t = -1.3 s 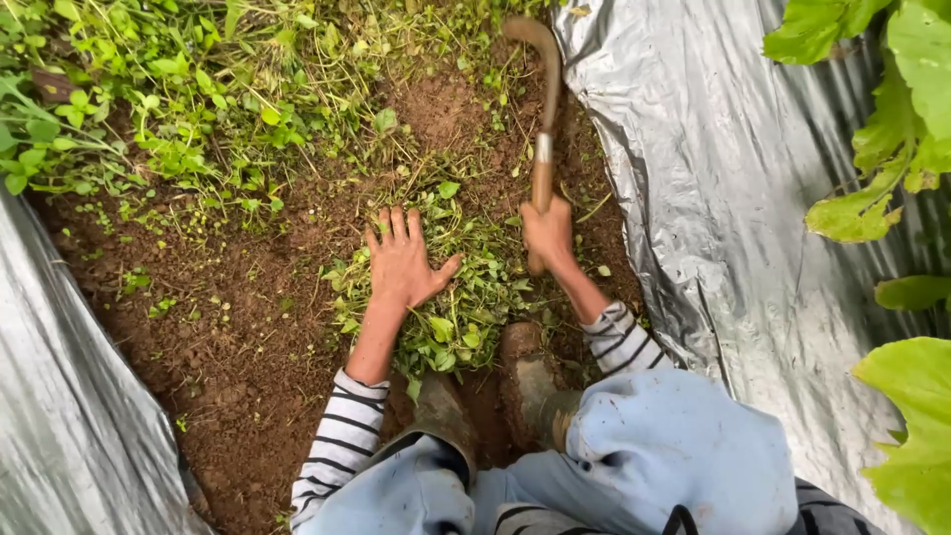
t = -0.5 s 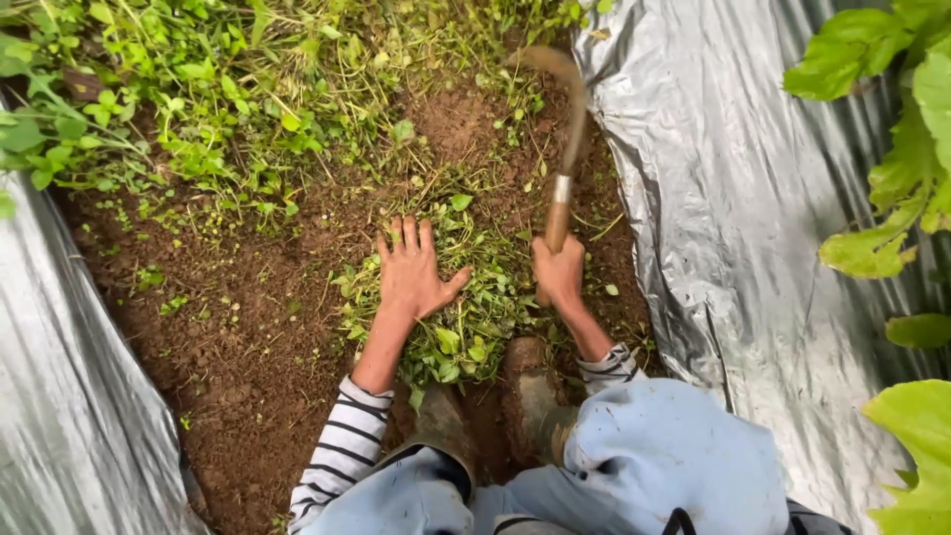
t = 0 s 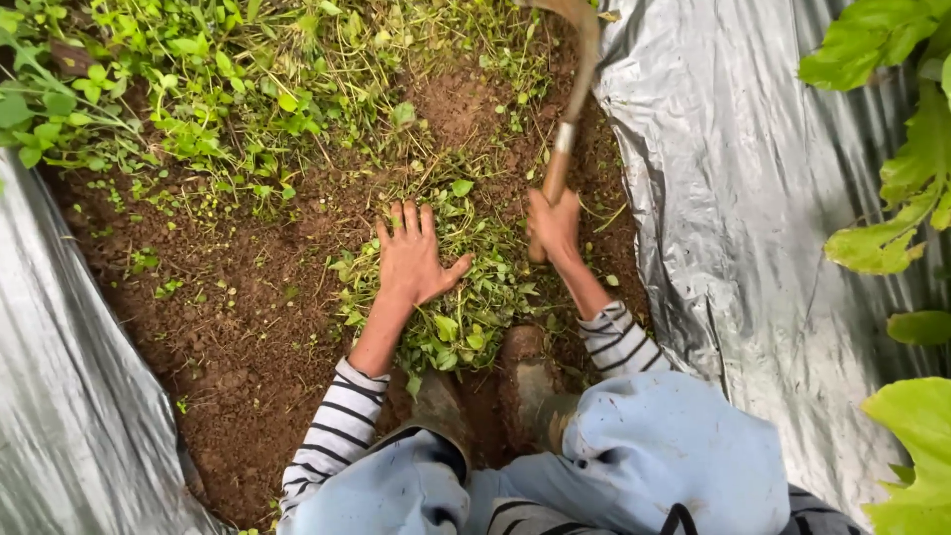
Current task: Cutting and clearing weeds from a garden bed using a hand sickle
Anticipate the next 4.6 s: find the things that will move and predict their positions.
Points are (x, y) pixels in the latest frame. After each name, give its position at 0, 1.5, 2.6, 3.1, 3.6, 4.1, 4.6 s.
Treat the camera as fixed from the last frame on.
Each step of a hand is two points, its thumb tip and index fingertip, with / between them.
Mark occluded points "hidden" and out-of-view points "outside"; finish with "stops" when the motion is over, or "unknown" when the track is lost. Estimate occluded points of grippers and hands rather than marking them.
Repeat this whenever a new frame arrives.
hand sickle with wooden handle: (566, 134) (563, 184) (545, 212) (535, 228) (592, 180) (557, 177) (538, 152)
left hand: (476, 264)/(426, 212) (475, 259)/(428, 210) (475, 262)/(429, 213) (473, 260)/(427, 202) (495, 227)/(468, 167) (486, 247)/(460, 189) (476, 251)/(446, 194)
right hand: (530, 196)/(530, 202) (537, 243)/(539, 255) (550, 245)/(533, 285) (549, 255)/(541, 299) (586, 220)/(571, 253) (560, 205)/(542, 244) (539, 190)/(524, 228)

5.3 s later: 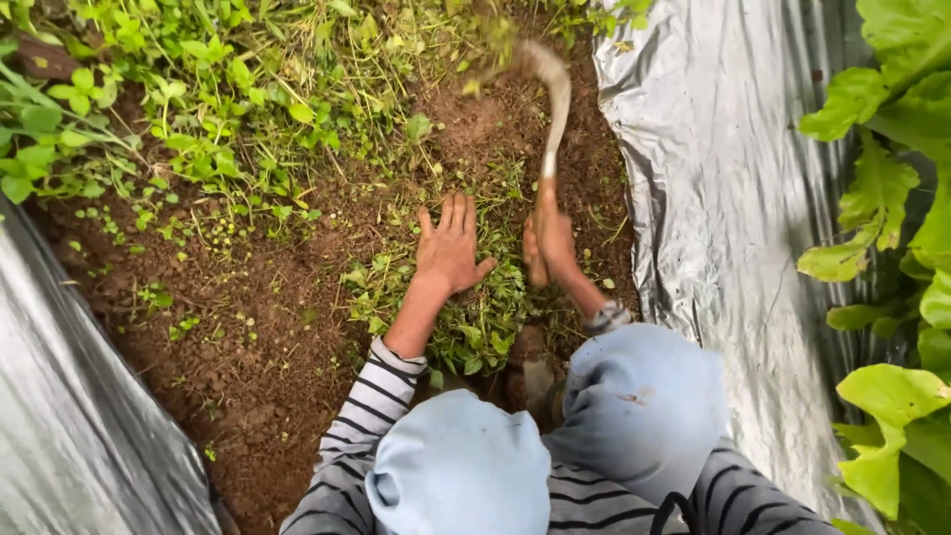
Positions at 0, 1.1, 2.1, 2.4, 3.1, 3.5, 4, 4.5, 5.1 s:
hand sickle with wooden handle: (550, 159) (557, 150) (563, 161) (527, 229) (541, 82) (537, 108) (516, 80) (512, 150) (537, 125)
right hand: (551, 192)/(528, 226) (560, 179)/(542, 218) (568, 191)/(552, 228) (545, 255)/(551, 292) (538, 133)/(521, 156) (532, 159)/(521, 180) (511, 128)/(507, 161) (521, 188)/(516, 230) (538, 160)/(532, 208)

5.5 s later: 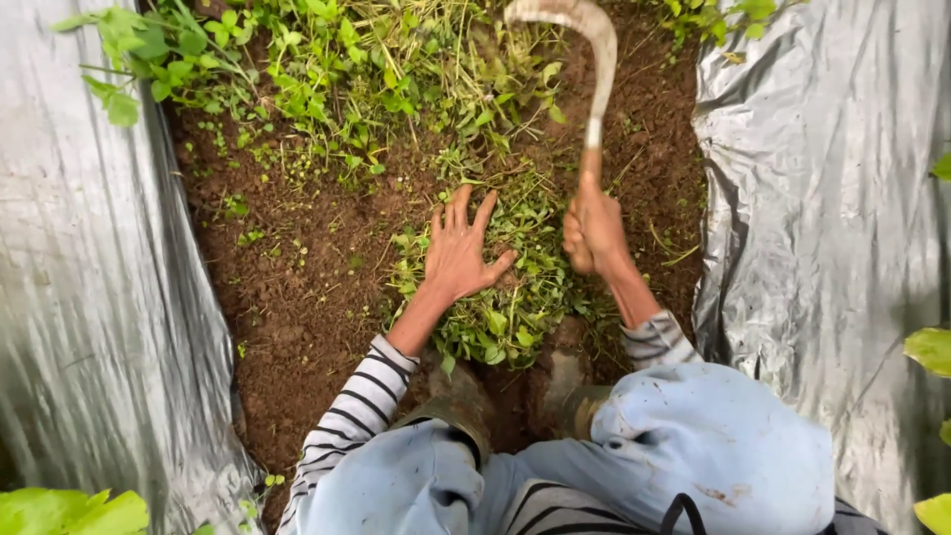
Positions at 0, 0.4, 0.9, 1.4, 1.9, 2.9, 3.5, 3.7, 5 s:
hand sickle with wooden handle: (594, 131) (574, 92) (521, 65) (519, 100) (526, 154) (560, 143) (562, 173) (612, 91) (577, 172)
right hand: (585, 170)/(574, 218) (564, 141)/(555, 179) (521, 115)/(530, 149) (517, 153)/(527, 184) (525, 203)/(537, 238) (547, 195)/(552, 227) (554, 211)/(553, 239) (585, 145)/(582, 178) (567, 244)/(572, 241)

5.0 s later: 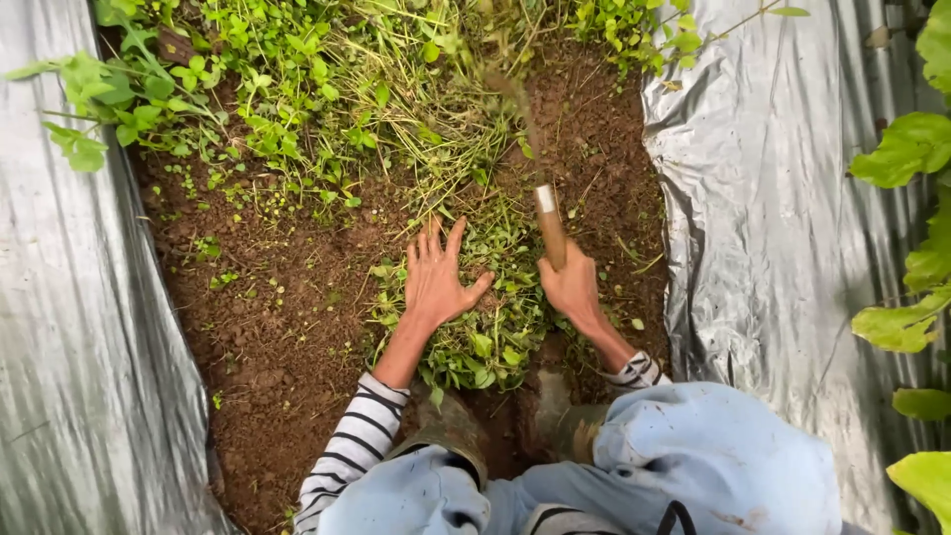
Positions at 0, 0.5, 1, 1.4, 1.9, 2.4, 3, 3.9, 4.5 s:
hand sickle with wooden handle: (544, 196) (542, 196) (523, 179) (554, 161) (565, 233) (558, 245) (525, 245) (510, 223) (549, 201)
bunch of cut green weeds: (446, 119) (446, 119) (446, 119) (446, 119) (472, 159) (457, 205) (431, 253) (411, 238) (437, 250)
left hand: (495, 277)/(463, 216) (494, 278)/(463, 219) (493, 276)/(460, 215) (490, 273)/(457, 213) (480, 223)/(469, 136) (474, 243)/(455, 208) (418, 304)/(407, 275) (405, 256)/(374, 206) (454, 268)/(444, 228)
right hand: (540, 265)/(545, 261) (543, 263)/(547, 248) (526, 249)/(524, 249) (543, 236)/(542, 239) (579, 306)/(581, 308) (565, 317)/(571, 320) (546, 314)/(550, 315) (530, 288)/(533, 292) (563, 231)/(553, 268)

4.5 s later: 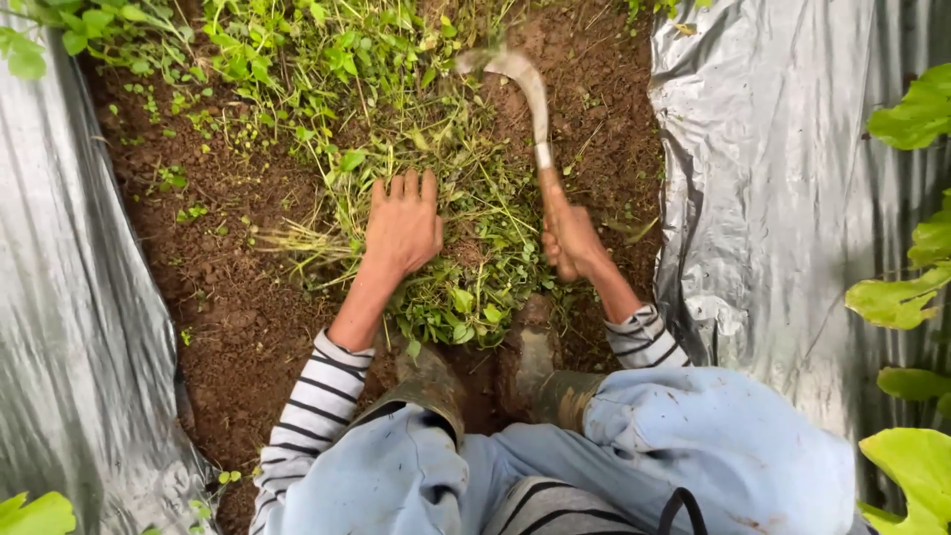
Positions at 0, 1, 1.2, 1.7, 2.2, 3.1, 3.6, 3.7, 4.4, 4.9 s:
hand sickle with wooden handle: (542, 153) (535, 128) (552, 108) (589, 126) (589, 104) (568, 144) (564, 159) (585, 155) (595, 125) (556, 147)
left hand: (437, 219)/(429, 176) (486, 252)/(431, 177) (485, 251)/(431, 178) stops
right hand: (554, 186)/(542, 226) (546, 161)/(539, 207) (549, 147)/(533, 190) (575, 167)/(555, 196) (569, 146)/(550, 172) (566, 179)/(546, 222) (568, 198)/(556, 234) (579, 194)/(564, 227) (573, 163)/(556, 190) (549, 186)/(537, 221)

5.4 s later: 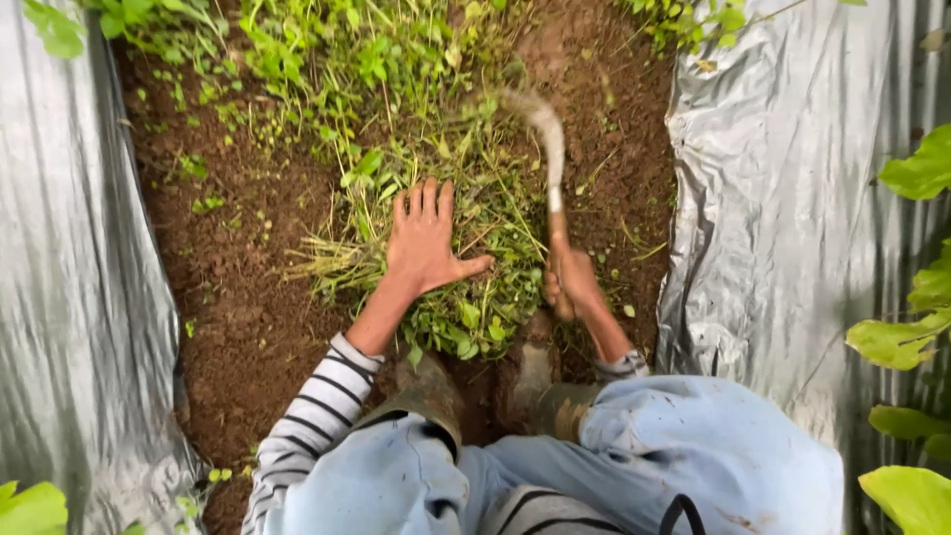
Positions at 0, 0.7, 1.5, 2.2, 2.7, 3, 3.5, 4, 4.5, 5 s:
hand sickle with wooden handle: (554, 196) (546, 158) (540, 184) (528, 180) (543, 149) (529, 160) (516, 175) (534, 159) (523, 230) (541, 185)
left hand: (494, 268)/(448, 193) (494, 268)/(449, 191) (496, 266)/(448, 191) (493, 264)/(448, 188) (494, 265)/(449, 189) (494, 267)/(449, 191) (496, 266)/(446, 190) (496, 265)/(447, 188) (491, 218)/(478, 131) (468, 218)/(451, 183)
right hand: (558, 232)/(548, 271) (547, 190)/(541, 230) (549, 214)/(546, 257) (538, 210)/(544, 256) (548, 181)/(541, 223) (534, 188)/(537, 236) (528, 205)/(543, 253) (539, 189)/(541, 235) (540, 271)/(548, 299) (545, 223)/(546, 268)

